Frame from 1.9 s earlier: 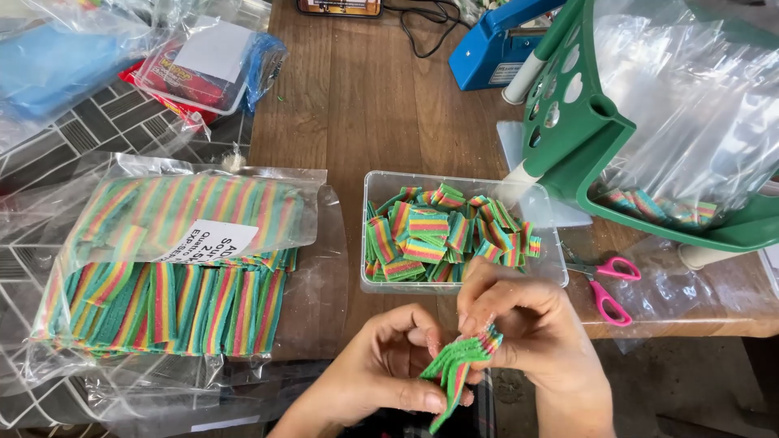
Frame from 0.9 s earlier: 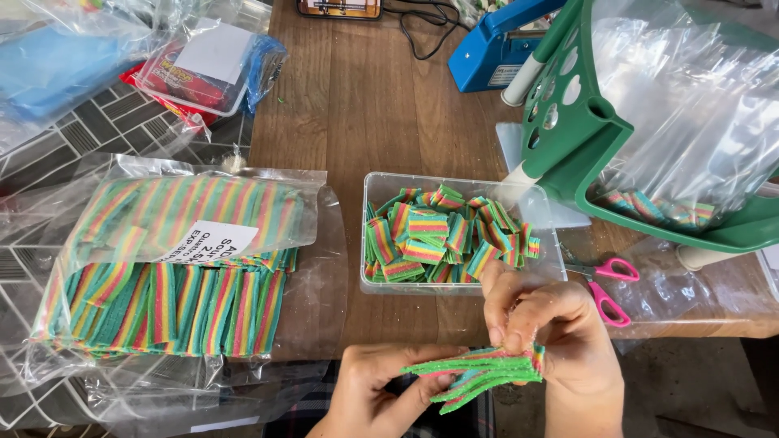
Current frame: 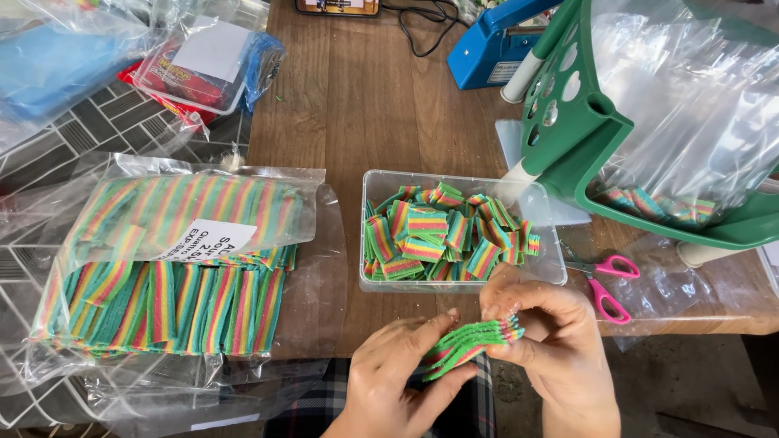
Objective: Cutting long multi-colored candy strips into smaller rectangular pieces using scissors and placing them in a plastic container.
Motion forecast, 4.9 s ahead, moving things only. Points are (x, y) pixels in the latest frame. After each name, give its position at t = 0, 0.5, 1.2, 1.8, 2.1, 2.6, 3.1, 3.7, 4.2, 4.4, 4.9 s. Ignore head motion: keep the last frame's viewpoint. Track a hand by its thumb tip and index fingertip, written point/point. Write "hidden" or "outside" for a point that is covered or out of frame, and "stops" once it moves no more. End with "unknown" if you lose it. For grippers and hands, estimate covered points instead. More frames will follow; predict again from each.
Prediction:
pink-handled scissors: (599, 277) (599, 277) (599, 277) (594, 297) (684, 326) (534, 365) (542, 371) (546, 369) (536, 362) (529, 358) (521, 356)
stack of rainbow candy strips: (470, 343) (464, 344) (432, 332) (394, 320) (426, 308) (488, 316) (498, 331) (501, 323) (500, 318) (498, 317) (486, 316)
left hand: (474, 369)/(451, 315) (457, 378)/(453, 352) (436, 356)/(439, 328) (370, 348)/(399, 271) (416, 334)/(452, 292) (460, 343)/(528, 313) (476, 356)/(540, 323) (476, 349)/(544, 315) (479, 343)/(541, 309) (475, 342)/(539, 311) (461, 339)/(523, 313)
right hand: (488, 345)/(497, 323) (472, 353)/(483, 323) (541, 314)/(543, 267) (608, 325)/(618, 291) (643, 362)/(680, 334) (525, 431)/(504, 349) (539, 436)/(484, 322) (546, 436)/(488, 334) (533, 425)/(499, 342) (524, 418)/(540, 365) (503, 404)/(568, 381)

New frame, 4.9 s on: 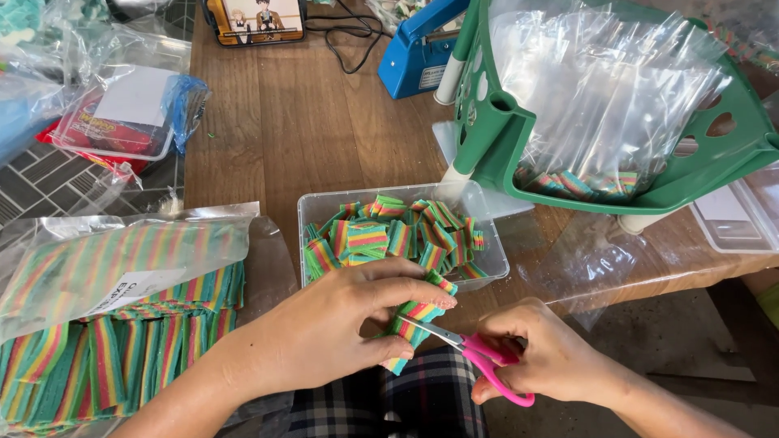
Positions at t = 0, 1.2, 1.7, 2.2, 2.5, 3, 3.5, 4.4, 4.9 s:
pink-handled scissors: (472, 349) (546, 253) (539, 259) (532, 258) stops
left hand: (397, 346)/(449, 311) (381, 266)/(403, 277) (171, 326)/(147, 280) outside/(174, 393) (198, 407)/(205, 370) (164, 387)/(191, 341) (191, 407)/(147, 366) (221, 400)/(159, 326) (198, 366)/(182, 323)
right hand: (462, 399)/(516, 366) (547, 277)/(564, 249) (516, 300)/(527, 279) (445, 364)/(446, 351) (442, 373)/(440, 359) (405, 394)/(401, 389) (186, 389)/(191, 389) (242, 330)/(237, 313) (250, 344)/(245, 333)

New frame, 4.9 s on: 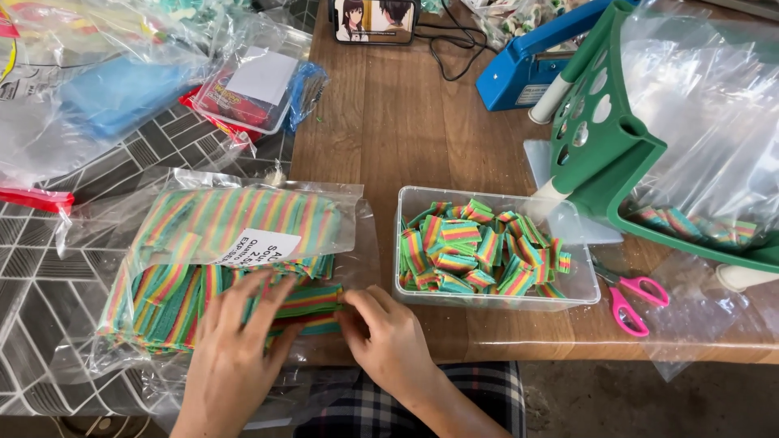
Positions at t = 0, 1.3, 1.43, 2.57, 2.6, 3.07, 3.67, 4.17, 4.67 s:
stack of rainbow candy strips: hidden (287, 269) (223, 260) (388, 364) (388, 364) (380, 357) (377, 330) (432, 357) (432, 363)
left hand: (295, 323)/(293, 280) (279, 275)/(278, 266) (215, 272)/(218, 274) (381, 363)/(400, 327) (381, 365)/(399, 328) (367, 335)/(391, 314) (363, 319)/(385, 299) (424, 356)/(437, 327) (424, 365)/(439, 333)
right hand: (342, 313)/(341, 302) (334, 335)/(326, 301) (332, 335)/(326, 303) (405, 355)/(407, 352) (404, 356)/(408, 355) (410, 378)/(402, 374) (477, 420)/(482, 427) (442, 357)/(442, 350) (440, 353)/(449, 348)

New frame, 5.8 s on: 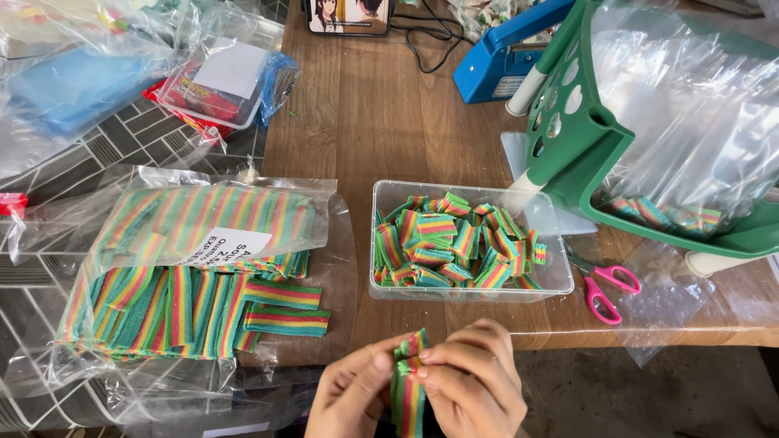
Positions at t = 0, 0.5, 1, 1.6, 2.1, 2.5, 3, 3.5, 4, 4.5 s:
stack of rainbow candy strips: (409, 380) (388, 369) (352, 323) (432, 391) (433, 403) (423, 389) (345, 278) (438, 409) (447, 399) (441, 408)
left hand: (389, 360)/(412, 336) (371, 336)/(385, 330) (337, 320)/(346, 299) (416, 387)/(426, 367) (414, 394)/(428, 382) (402, 362)/(414, 352) (324, 276)/(335, 264) (436, 384)/(442, 372) (434, 389)/(444, 376) (442, 407)/(448, 395)
right hand: (413, 367)/(419, 369) (422, 406)/(408, 413) (475, 428)/(472, 434) (431, 394)/(447, 380) (442, 394)/(441, 379) (443, 398)/(449, 398) (545, 423)/(546, 422) (448, 397)/(458, 396) (450, 397)/(463, 391) (456, 401)/(464, 398)

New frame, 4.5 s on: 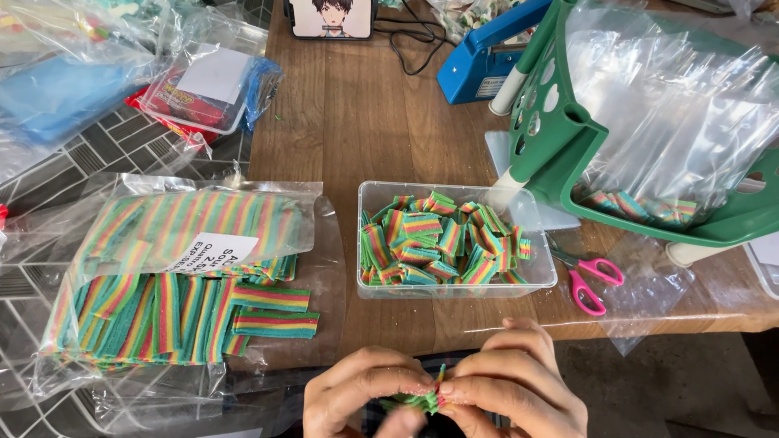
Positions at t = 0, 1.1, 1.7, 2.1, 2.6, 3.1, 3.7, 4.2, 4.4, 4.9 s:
pink-handled scissors: (579, 271) (579, 271) (579, 271) (593, 277) (609, 287) (553, 338) (499, 350) (502, 347) (503, 348) (497, 342)
stack of rainbow candy strips: (424, 398) (439, 362) (456, 353) (425, 321) (418, 303) (438, 303) (453, 318) stops
left hand: (424, 396)/(430, 384) (462, 394)/(441, 315) (444, 382)/(464, 363) (421, 353)/(438, 299) (415, 340)/(433, 282) (428, 335)/(457, 278) (432, 352)/(479, 297) (434, 349)/(483, 299) (433, 346)/(485, 302) (432, 345)/(485, 306)
right hand: (438, 390)/(446, 387) (454, 361)/(454, 344) (465, 332)/(465, 319) (592, 285)/(604, 260) (611, 311)/(629, 287) (539, 390)/(543, 330) (493, 421)/(524, 349) (491, 418)/(524, 346) (492, 417)/(524, 349) (493, 388)/(542, 351)

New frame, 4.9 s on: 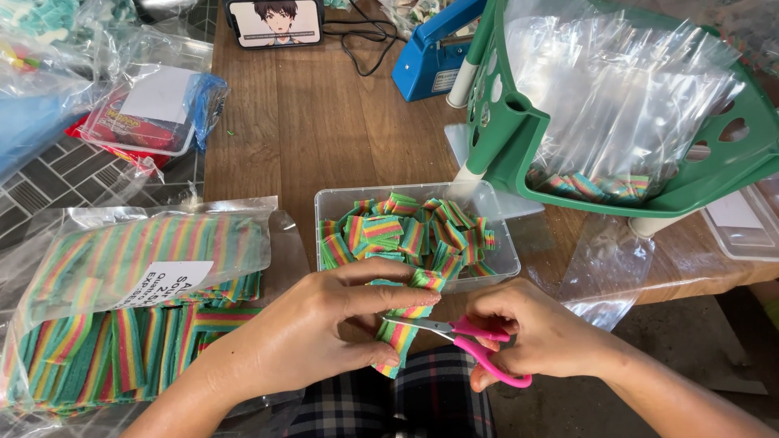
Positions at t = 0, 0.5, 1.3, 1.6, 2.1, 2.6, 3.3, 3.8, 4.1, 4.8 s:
pink-handled scissors: (463, 337) (495, 323) (586, 297) (581, 271) (539, 260) (526, 263) stops
stack of rainbow candy strips: (407, 321) (400, 275) (393, 229) hidden hidden hidden hidden hidden hidden hidden
bunch of rainbow candy strips: (222, 325) (222, 325) (222, 325) (222, 325) (222, 325) (248, 340) (264, 332) (304, 358) (333, 374) (372, 393)
left hand: (390, 351)/(436, 306) (383, 313)/(424, 260) (368, 264)/(379, 248) (403, 275)/(380, 244) (197, 396)/(208, 361) (240, 367)/(244, 344) (265, 342)/(260, 321) (318, 352)/(316, 338) (343, 358)/(339, 333) (373, 421)/(377, 362)
right hand: (465, 383)/(507, 341) (495, 369)/(519, 345) (566, 308)/(597, 294) (561, 283)/(592, 270) (538, 285)/(558, 245) (512, 309)/(510, 302) (333, 373)/(328, 370) (324, 359)/(329, 331) (358, 355)/(358, 340) (405, 356)/(399, 347)

